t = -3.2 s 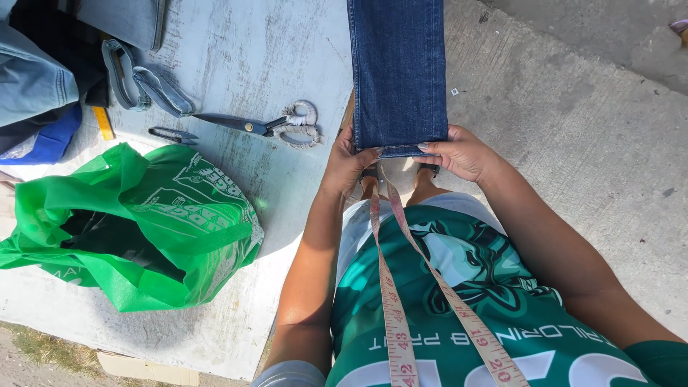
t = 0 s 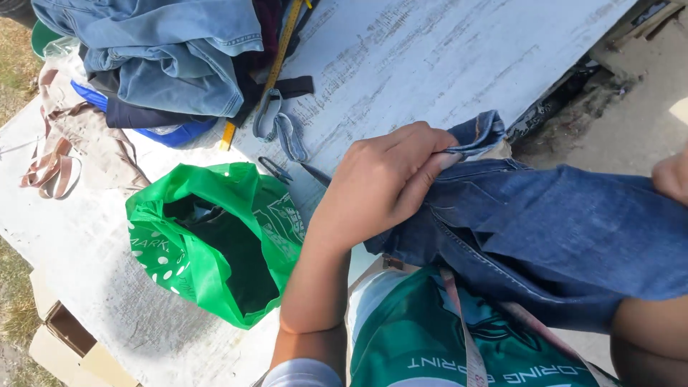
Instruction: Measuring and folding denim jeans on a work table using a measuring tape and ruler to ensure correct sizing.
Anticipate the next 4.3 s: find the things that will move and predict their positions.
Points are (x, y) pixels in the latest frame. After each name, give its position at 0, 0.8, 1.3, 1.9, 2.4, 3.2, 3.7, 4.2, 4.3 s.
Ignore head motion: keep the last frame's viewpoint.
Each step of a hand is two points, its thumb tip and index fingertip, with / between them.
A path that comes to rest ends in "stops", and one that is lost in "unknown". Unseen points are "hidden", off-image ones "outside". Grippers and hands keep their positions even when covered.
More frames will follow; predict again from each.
dark blue denim jeans: (537, 236) (473, 267) (489, 261) (497, 264) (488, 266) (475, 260) (475, 255) (474, 251) (479, 249)
left hand: (446, 157)/(454, 150) (412, 238)/(403, 229) (418, 195)/(423, 184) (452, 233)/(427, 228) (446, 222)/(419, 227) (413, 234)/(390, 208) (410, 228)/(394, 211) (418, 217)/(417, 212) (465, 245)/(443, 230)
right hand: (641, 140)/(616, 125) (519, 234)/(529, 227) (561, 268)/(560, 241) (553, 258)/(558, 261) (512, 284)/(525, 230) (531, 250)/(537, 232) (527, 240)/(534, 221) (504, 243)/(510, 222) (498, 237)/(502, 222)

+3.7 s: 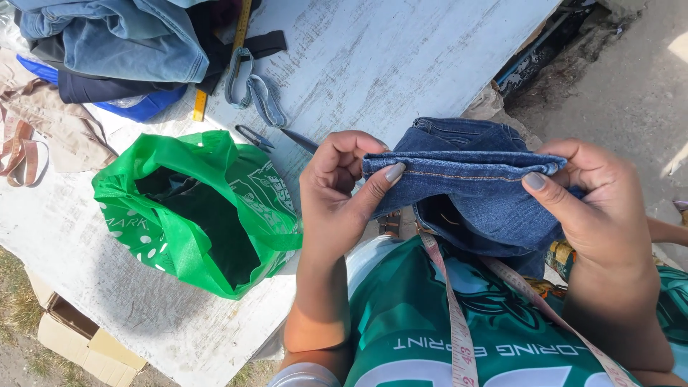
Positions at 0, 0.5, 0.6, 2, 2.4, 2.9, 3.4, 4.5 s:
dark blue denim jeans: (471, 196) (470, 192) (475, 188) (466, 183) (459, 185) (466, 196) (478, 193) outside
left hand: (398, 169)/(380, 152) (406, 153)/(404, 149) (458, 179)/(434, 167) (444, 186)/(457, 167) (456, 211)/(436, 173) (456, 184)/(454, 173) (474, 185)/(469, 156) outside
right hand: (526, 178)/(534, 157) (502, 183)/(508, 161) (495, 177)/(500, 161) (489, 199)/(486, 200) (476, 199)/(485, 209) (485, 194)/(492, 203) (488, 191)/(492, 201) outside

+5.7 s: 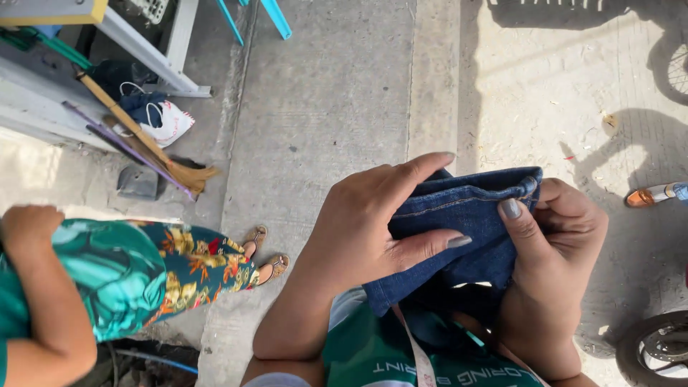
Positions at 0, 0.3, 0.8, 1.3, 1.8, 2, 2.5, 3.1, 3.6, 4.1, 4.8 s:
dark blue denim jeans: (462, 247) (420, 8) outside outside outside outside outside outside outside outside outside
left hand: (458, 234)/(446, 157) outside outside outside outside outside outside outside outside outside outside
right hand: (503, 200)/(502, 208) outside outside outside outside outside outside outside outside outside outside

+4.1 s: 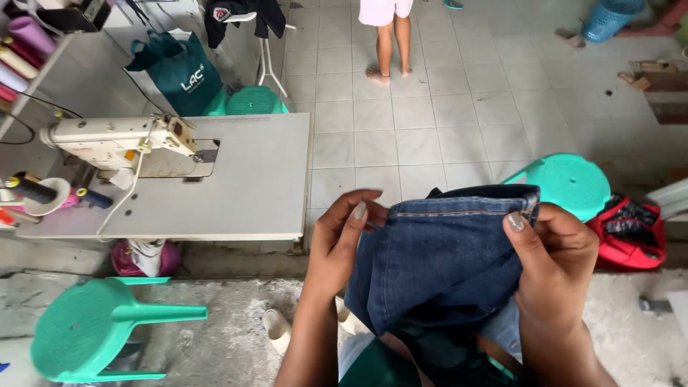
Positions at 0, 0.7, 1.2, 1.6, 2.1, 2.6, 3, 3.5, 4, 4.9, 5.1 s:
dark blue denim jeans: (443, 263) (404, 78) (366, 10) outside outside outside outside outside outside outside outside
left hand: (363, 207)/(381, 195) (381, 55)/(382, 49) outside outside outside outside outside outside outside outside outside
right hand: (510, 219)/(511, 207) (429, 63)/(430, 66) (381, 4)/(383, 8) outside outside outside outside outside outside outside outside

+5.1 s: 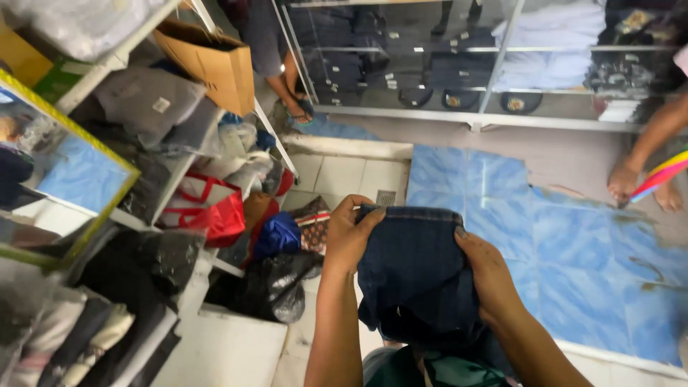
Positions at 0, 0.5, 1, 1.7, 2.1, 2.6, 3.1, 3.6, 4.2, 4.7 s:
dark blue denim jeans: (417, 279) (389, 218) (398, 200) (398, 197) (396, 197) (400, 198) (399, 198) (401, 197) (408, 196) (409, 199)
left hand: (382, 211)/(375, 209) (358, 165)/(355, 157) (375, 163)/(347, 139) (373, 161)/(347, 139) (375, 160)/(348, 140) (376, 160)/(351, 142) (376, 159)/(351, 142) (377, 157)/(355, 142) (382, 154)/(362, 143) (382, 158)/(367, 146)
right hand: (458, 231)/(439, 238) (417, 177)/(401, 191) (424, 159)/(410, 175) (422, 156)/(408, 170) (423, 154)/(409, 169) (426, 156)/(411, 171) (426, 154)/(412, 169) (429, 155)/(415, 170) (437, 156)/(421, 168) (435, 157)/(420, 171)

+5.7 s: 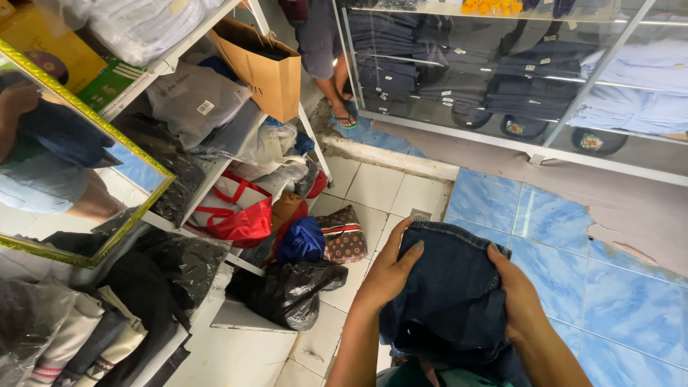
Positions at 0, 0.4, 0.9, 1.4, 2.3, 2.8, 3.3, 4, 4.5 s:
dark blue denim jeans: (446, 292) (443, 293) (442, 297) (442, 299) outside outside hidden hidden hidden
right hand: (491, 246)/(471, 254) (487, 245)/(465, 253) (485, 246)/(460, 253) (483, 246)/(462, 253) outside outside unknown

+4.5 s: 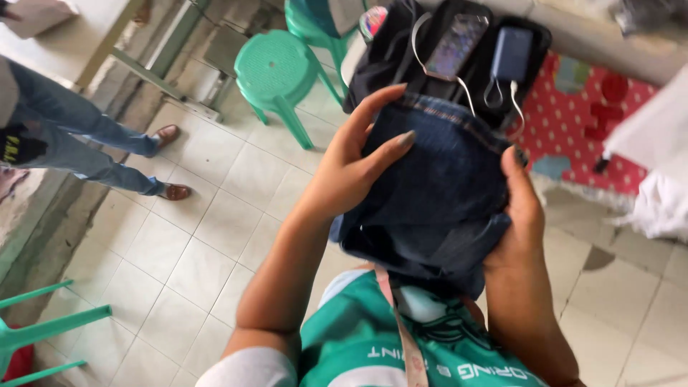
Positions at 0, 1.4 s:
dark blue denim jeans: (428, 193) outside
left hand: (409, 139)/(401, 86) outside
right hand: (511, 148)/(473, 134) outside

